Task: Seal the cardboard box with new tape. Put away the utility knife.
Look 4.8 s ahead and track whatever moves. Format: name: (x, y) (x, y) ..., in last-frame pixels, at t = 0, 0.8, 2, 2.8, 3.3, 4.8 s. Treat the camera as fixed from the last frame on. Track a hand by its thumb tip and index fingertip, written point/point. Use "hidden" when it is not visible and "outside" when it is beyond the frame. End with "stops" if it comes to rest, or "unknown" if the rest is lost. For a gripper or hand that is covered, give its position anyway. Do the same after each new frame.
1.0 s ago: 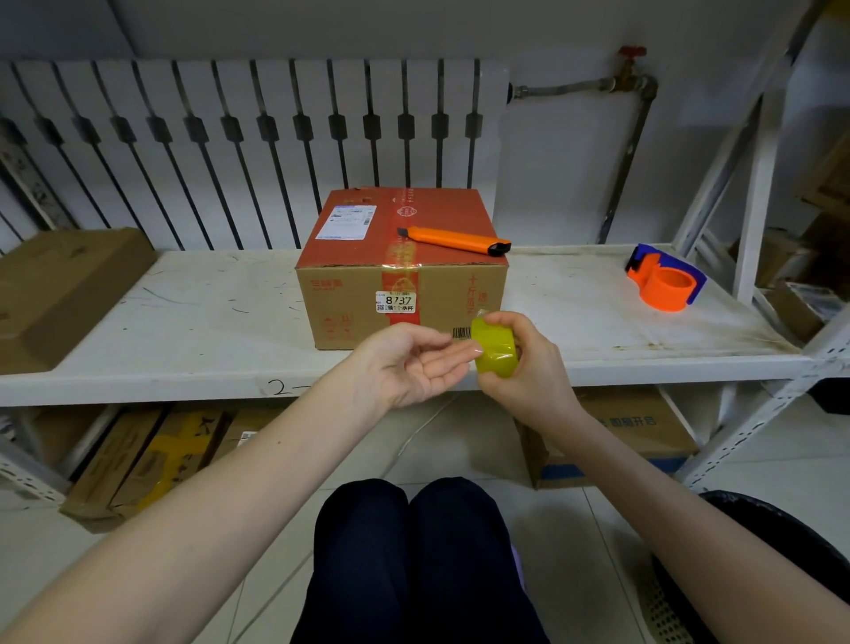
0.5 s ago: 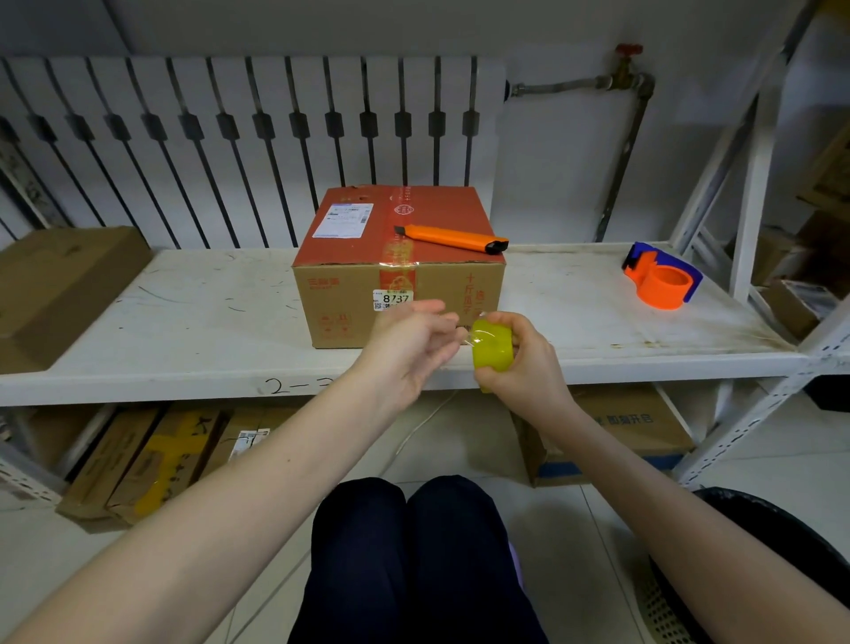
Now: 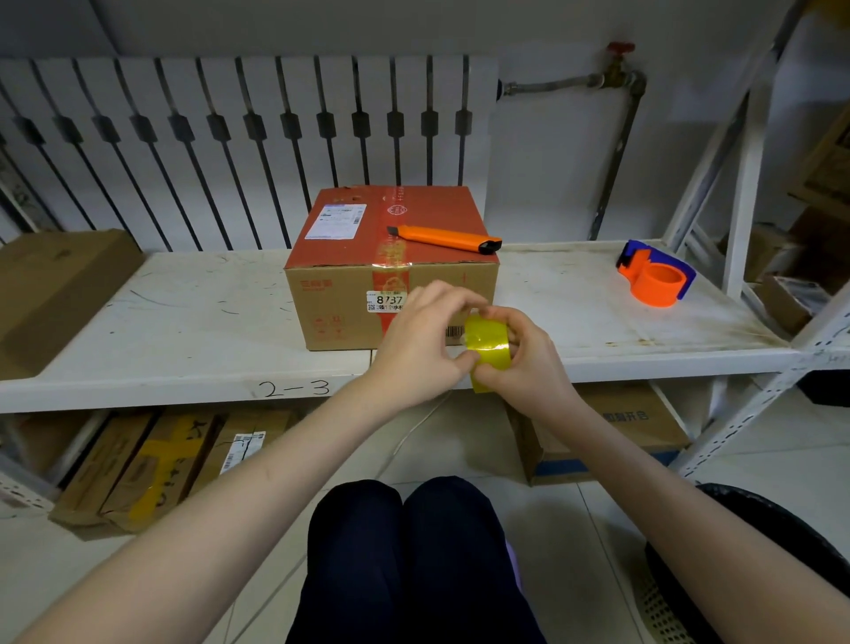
yellow tape roll: (487, 348) (484, 354) (583, 281) (609, 275) stops
left hand: (477, 352)/(486, 306) (490, 335)/(479, 333) (554, 244)/(558, 240) (501, 224)/(506, 224) (420, 223)/(427, 222) (437, 215)/(449, 230)
right hand: (472, 367)/(477, 315) (474, 380)/(493, 295) (582, 292)/(585, 284) (577, 267)/(571, 259) (442, 234)/(458, 230) (447, 264)/(432, 274)

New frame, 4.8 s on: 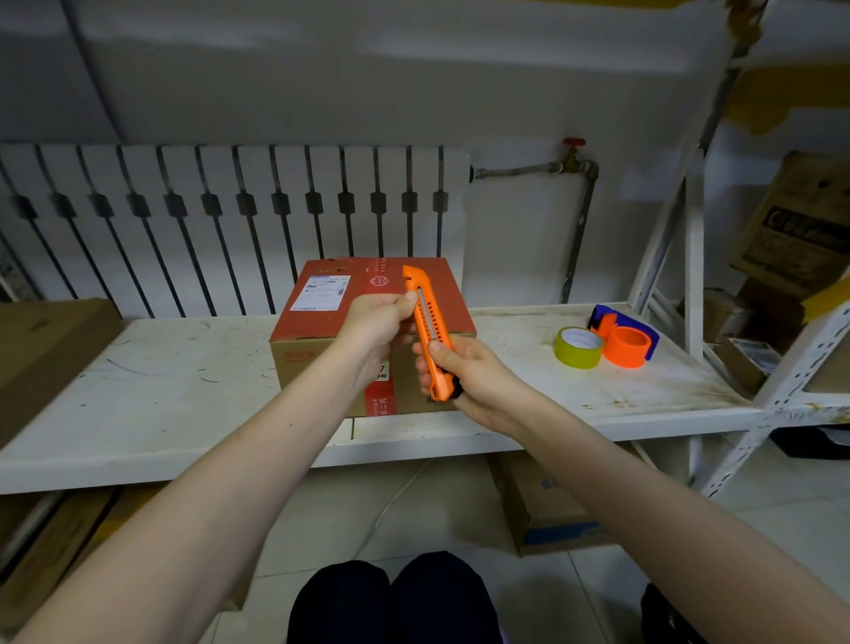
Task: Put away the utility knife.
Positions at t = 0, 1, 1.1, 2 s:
orange utility knife: (430, 332) (499, 304) (532, 311) hidden
left hand: (417, 295)/(428, 308) (453, 301)/(456, 296) (464, 320)/(463, 306) (477, 331)/(468, 310)
right hand: (426, 341)/(412, 350) (508, 343)/(510, 330) (536, 344)/(540, 348) (505, 328)/(502, 324)

